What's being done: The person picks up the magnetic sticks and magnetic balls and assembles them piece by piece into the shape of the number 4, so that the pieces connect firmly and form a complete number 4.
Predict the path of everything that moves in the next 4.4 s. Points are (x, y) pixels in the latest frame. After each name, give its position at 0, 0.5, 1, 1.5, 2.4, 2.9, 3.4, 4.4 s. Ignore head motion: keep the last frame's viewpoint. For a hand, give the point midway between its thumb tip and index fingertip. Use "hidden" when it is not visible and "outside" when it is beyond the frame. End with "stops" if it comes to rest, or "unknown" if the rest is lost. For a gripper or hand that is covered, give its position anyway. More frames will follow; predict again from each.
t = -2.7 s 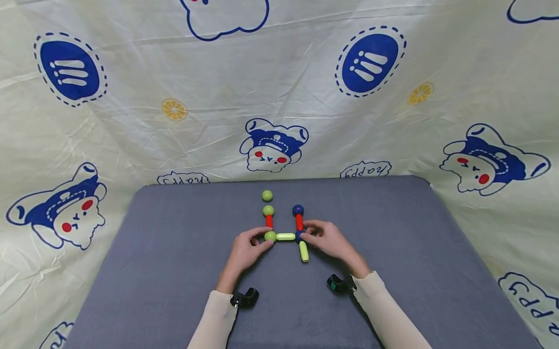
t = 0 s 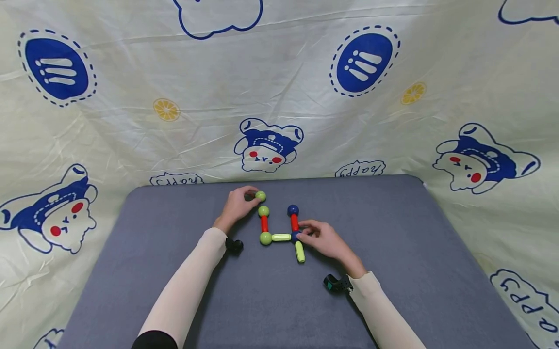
light green magnetic ball: (260, 196) (258, 197) (252, 197) (249, 205) (264, 238) (285, 257) (297, 267) (300, 268)
left hand: (270, 195) (269, 196) (263, 196) (258, 204) (274, 236) (297, 254) (308, 264) (311, 265)

